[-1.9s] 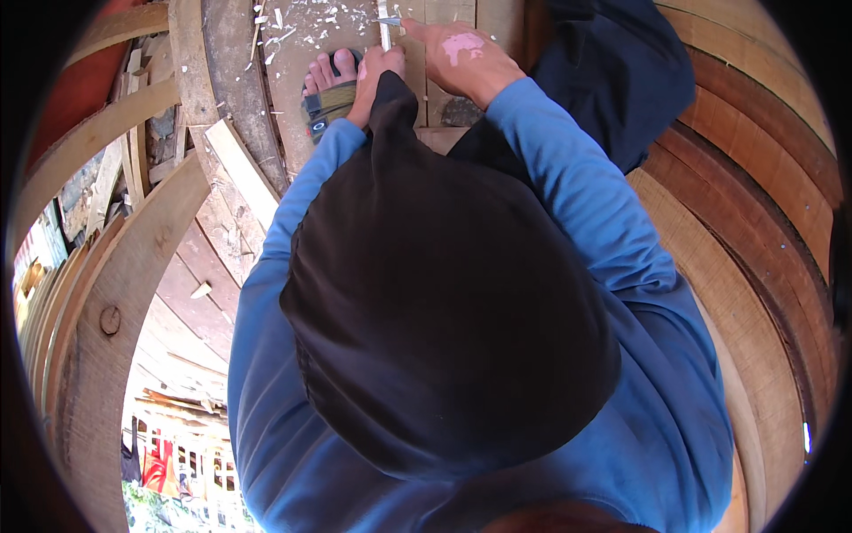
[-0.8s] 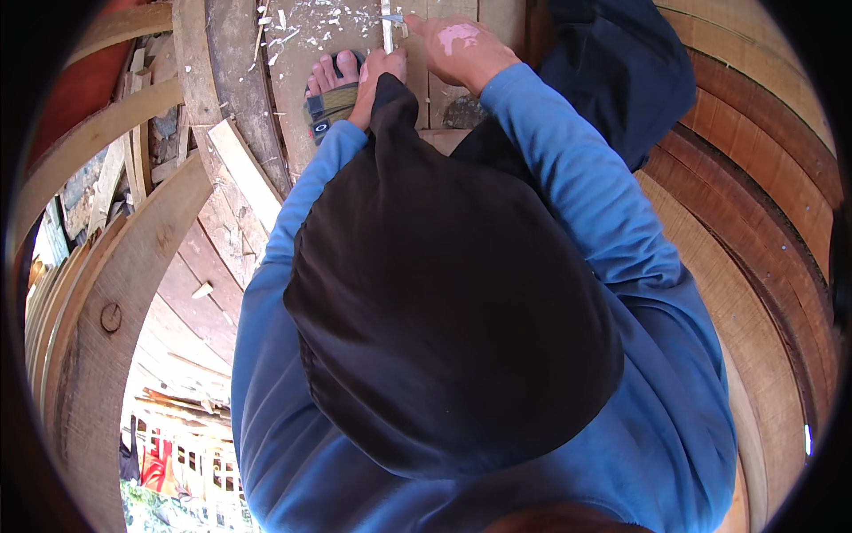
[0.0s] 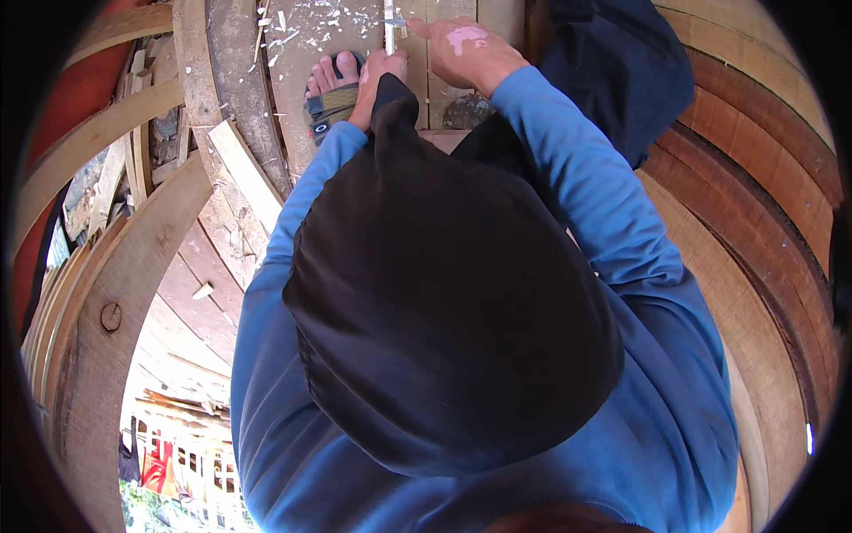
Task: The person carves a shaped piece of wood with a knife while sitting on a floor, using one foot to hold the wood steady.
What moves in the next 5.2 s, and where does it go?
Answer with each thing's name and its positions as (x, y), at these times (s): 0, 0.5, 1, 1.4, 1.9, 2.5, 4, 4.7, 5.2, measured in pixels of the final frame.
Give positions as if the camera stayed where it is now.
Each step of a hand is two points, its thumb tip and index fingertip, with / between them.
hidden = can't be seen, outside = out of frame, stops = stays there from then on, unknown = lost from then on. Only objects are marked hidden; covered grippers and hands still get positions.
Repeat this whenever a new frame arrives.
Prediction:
carved pale wooden dagger-shaped piece: (389, 19) (390, 21) (387, 22) (388, 19) (385, 19) (387, 21) (383, 20) (372, 3) outside
curved carving knife with wooden handle: (405, 23) (404, 20) (400, 23) (404, 23) (403, 20) (409, 24) (404, 25) (473, 26) (459, 17)
left hand: (397, 52)/(395, 65) (400, 51)/(394, 64) (397, 50)/(392, 64) (396, 49)/(392, 62) (396, 49)/(390, 60) (396, 50)/(393, 62) (393, 46)/(390, 61) (372, 18)/(382, 52) outside
right hand: (431, 42)/(415, 28) (431, 39)/(424, 33) (423, 44)/(429, 49) (426, 40)/(422, 37) (431, 34)/(434, 40) (441, 48)/(442, 52) (444, 58)/(411, 21) (456, 34)/(462, 6) (447, 23)/outside

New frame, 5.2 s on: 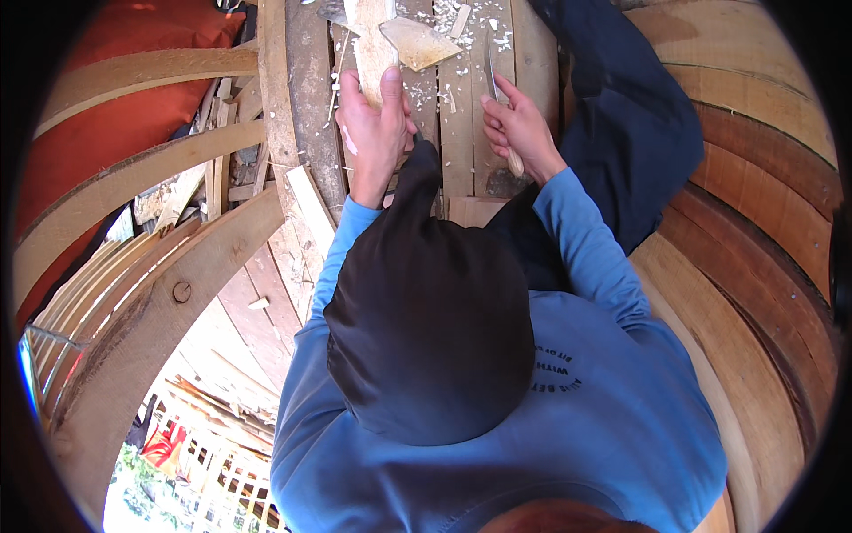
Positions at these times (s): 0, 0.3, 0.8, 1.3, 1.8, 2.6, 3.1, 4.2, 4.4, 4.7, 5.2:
carved pale wooden dagger-shaped piece: (371, 29) (356, 25) (360, 26) (379, 28) (387, 22) (411, 39) (410, 40) (427, 45) (431, 47) (440, 53) (437, 68)
curved carving knife with wooden handle: (494, 96) (492, 96) (464, 52) (475, 49) (487, 73) (450, 87) (449, 90) (449, 102) (449, 105) (449, 113) (446, 122)
left hand: (395, 67)/(385, 81) (383, 68)/(372, 77) (386, 72)/(369, 84) (395, 77)/(386, 87) (381, 79)/(387, 67) (383, 82)/(387, 82) (386, 81)/(389, 77) (394, 97)/(391, 84) (393, 95)/(389, 83) (394, 99)/(388, 80) (393, 112)/(380, 84)
right hand: (481, 103)/(485, 73) (479, 107)/(483, 71) (447, 58)/outside (448, 47)/outside (491, 81)/(465, 57) (460, 94)/(458, 91) (459, 100)/(455, 98) (459, 108)/(466, 107) (457, 113)/(465, 113) (458, 119)/(466, 124) (455, 129)/(466, 138)

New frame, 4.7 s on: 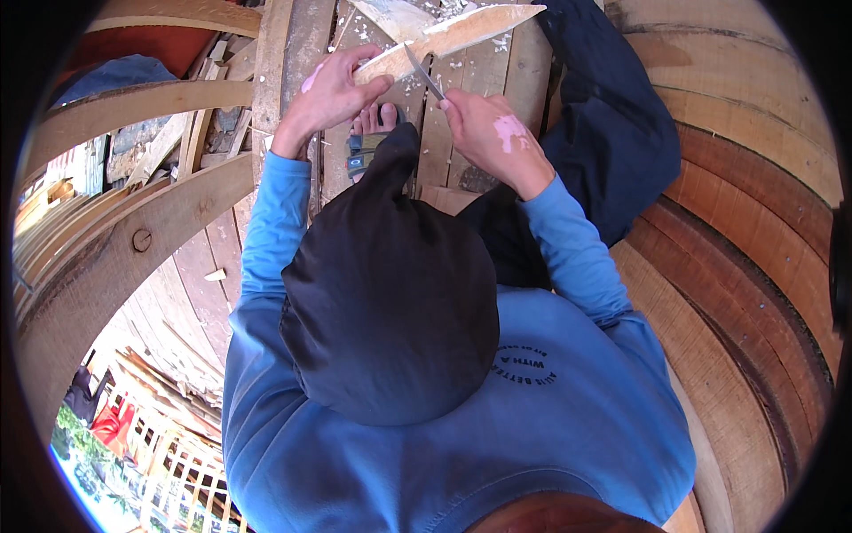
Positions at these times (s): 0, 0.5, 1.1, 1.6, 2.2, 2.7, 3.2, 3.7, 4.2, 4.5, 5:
carved pale wooden dagger-shaped piece: (441, 40) (435, 53) (431, 65) (432, 67) (454, 78) (454, 68) (451, 64) stops
curved carving knife with wooden handle: (439, 96) (434, 105) (427, 110) (427, 113) (417, 102) (421, 93) (418, 86) (425, 81) stops
left hand: (387, 76)/(385, 58) (384, 88)/(376, 61) (383, 96)/(380, 76) (382, 99)/(376, 76) (383, 93)/(389, 84) (391, 84)/(397, 76) (390, 80)/(393, 74) (394, 77)/(399, 70) stops
right hand: (447, 103)/(453, 110) (442, 112)/(450, 124) (439, 123)/(447, 140) (440, 129)/(446, 143) (425, 139)/(435, 142) (411, 114)/(424, 128) (411, 119)/(418, 127) (409, 112)/(415, 119) stops

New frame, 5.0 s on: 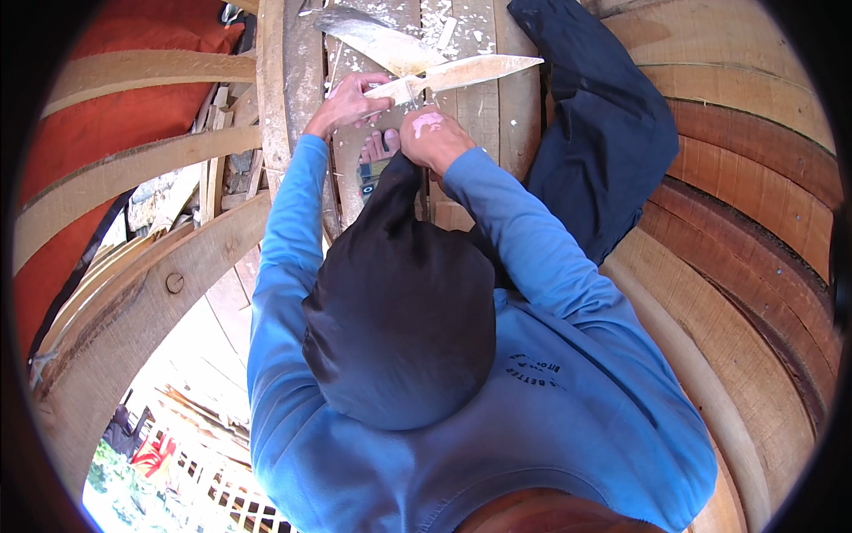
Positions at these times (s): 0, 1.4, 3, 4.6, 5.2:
carved pale wooden dagger-shaped piece: (443, 76) (444, 78) (421, 62) (411, 72) (419, 69)
curved carving knife with wooden handle: (425, 101) (413, 105) (406, 97) (422, 121) (430, 115)
left hand: (392, 101)/(395, 94) (391, 104)/(392, 91) (373, 106)/(373, 93) (376, 108)/(358, 106) (386, 99)/(381, 117)
right hand: (409, 129)/(415, 137) (412, 132)/(415, 139) (433, 134)/(434, 132) (431, 137)/(436, 138) (440, 130)/(445, 133)

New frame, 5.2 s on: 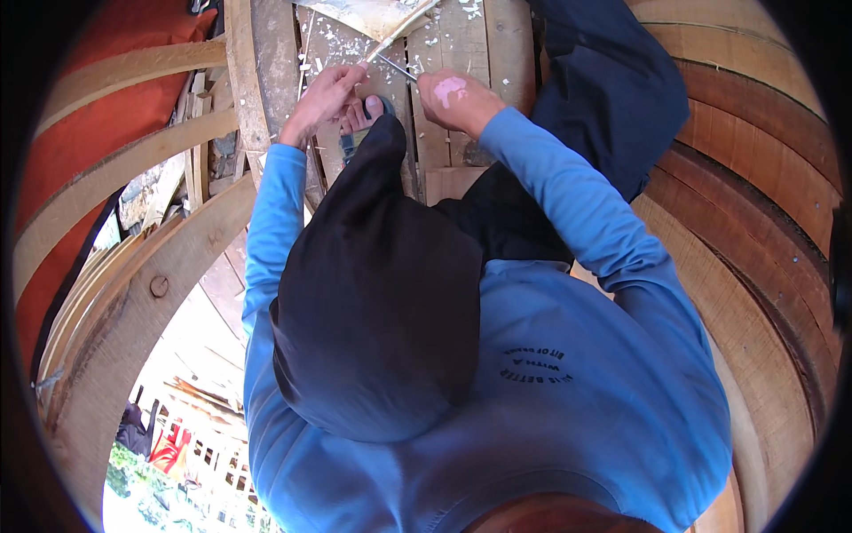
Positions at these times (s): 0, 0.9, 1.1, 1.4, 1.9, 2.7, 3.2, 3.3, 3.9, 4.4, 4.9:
carved pale wooden dagger-shaped piece: (398, 31) (392, 26) (396, 26) (390, 27) (386, 39) (355, 34) (312, 52) (319, 23) (222, 32) (230, 32) (241, 28)
curved carving knife with wooden handle: (413, 79) (418, 72) (427, 64) (432, 66) (425, 72) (460, 69) (470, 79) (471, 77) (466, 84) (461, 91) (456, 82)
left hand: (364, 65)/(360, 84) (372, 53)/(354, 65) (376, 51)/(352, 66) (380, 49)/(356, 64) (385, 49)/(360, 75) (335, 54)/(348, 82) (290, 61)/(335, 77) (296, 60)/(331, 70) (282, 42)/(275, 53) (288, 43)/(280, 57) (296, 46)/(292, 58)
right hand: (425, 93)/(431, 96) (434, 89)/(440, 88) (446, 79)/(451, 78) (451, 82)/(459, 80) (428, 103)/(432, 101) (459, 77)/(458, 51) (467, 89)/(464, 55) (467, 86)/(465, 52) (465, 91)/(460, 57) (461, 88)/(452, 62) (457, 82)/(446, 57)

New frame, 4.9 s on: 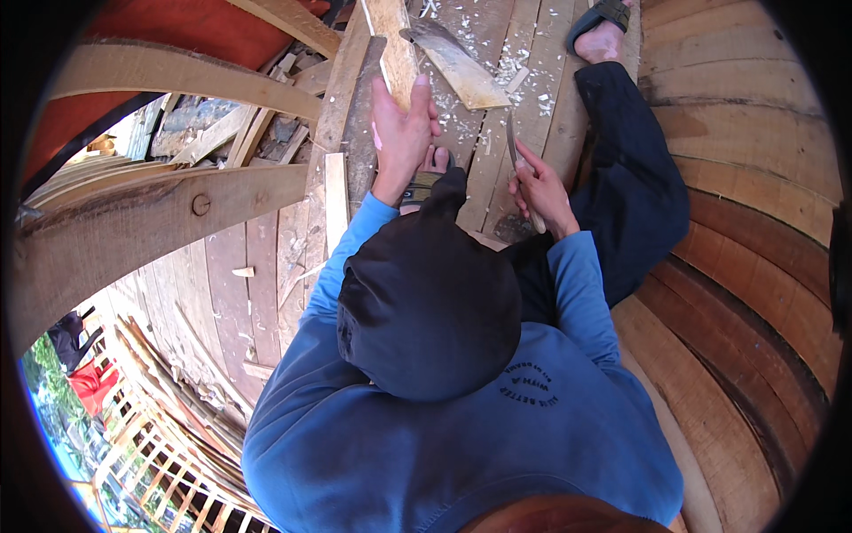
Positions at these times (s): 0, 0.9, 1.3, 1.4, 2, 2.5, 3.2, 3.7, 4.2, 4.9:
carved pale wooden dagger-shaped piece: (393, 37) (418, 50) (422, 52) (424, 52) (424, 53) (429, 56) (428, 61) (453, 96) (456, 110) (459, 113)
curved carving knife with wooden handle: (515, 163) (477, 93) (472, 96) (473, 98) (474, 102) (480, 103) (475, 110) (487, 146) (488, 156) (491, 159)
left hand: (426, 78)/(415, 84) (427, 92)/(435, 94) (429, 93)/(437, 95) (429, 93)/(438, 96) (430, 93)/(439, 97) (442, 97)/(442, 103) (444, 100)/(444, 105) (462, 134)/(463, 136) (464, 150)/(456, 147) (464, 152)/(464, 164)
right hand: (517, 163)/(514, 139) (490, 112)/(468, 78) (484, 115)/(464, 84) (482, 116)/(463, 86) (485, 121)/(464, 90) (492, 119)/(469, 88) (490, 129)/(464, 96) (497, 160)/(481, 132) (498, 171)/(482, 144) (499, 172)/(484, 146)

